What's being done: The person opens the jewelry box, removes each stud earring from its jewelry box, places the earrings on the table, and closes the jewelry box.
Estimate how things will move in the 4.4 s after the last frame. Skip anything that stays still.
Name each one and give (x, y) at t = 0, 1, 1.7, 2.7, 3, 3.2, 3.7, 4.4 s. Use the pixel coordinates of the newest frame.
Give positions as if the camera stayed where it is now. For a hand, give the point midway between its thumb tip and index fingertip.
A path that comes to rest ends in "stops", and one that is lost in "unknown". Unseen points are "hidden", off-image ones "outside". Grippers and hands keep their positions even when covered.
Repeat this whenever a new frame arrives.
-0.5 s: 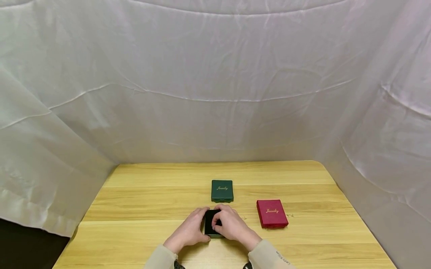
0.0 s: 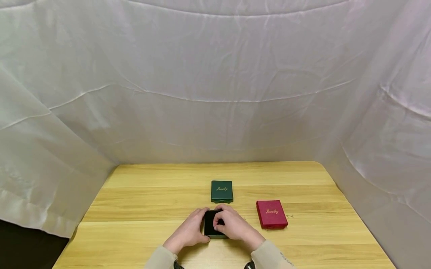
small silver stud earring: (215, 228) (238, 214) hidden hidden hidden hidden hidden hidden
right hand: (217, 228) (240, 212) (240, 218) (230, 199) (227, 193) (229, 189) stops

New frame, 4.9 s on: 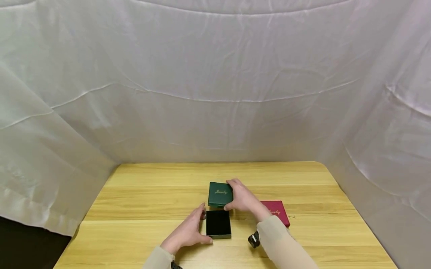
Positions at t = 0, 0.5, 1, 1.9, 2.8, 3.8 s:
green jewelry box lid with gold lettering: (221, 194) (220, 207) (219, 216) (218, 222) (218, 224) (221, 217)
green jewelry box base with black insert: (218, 224) (218, 224) (218, 224) (218, 224) (219, 240) (222, 233)
right hand: (226, 194) (225, 207) (224, 216) (223, 223) (223, 226) (226, 218)

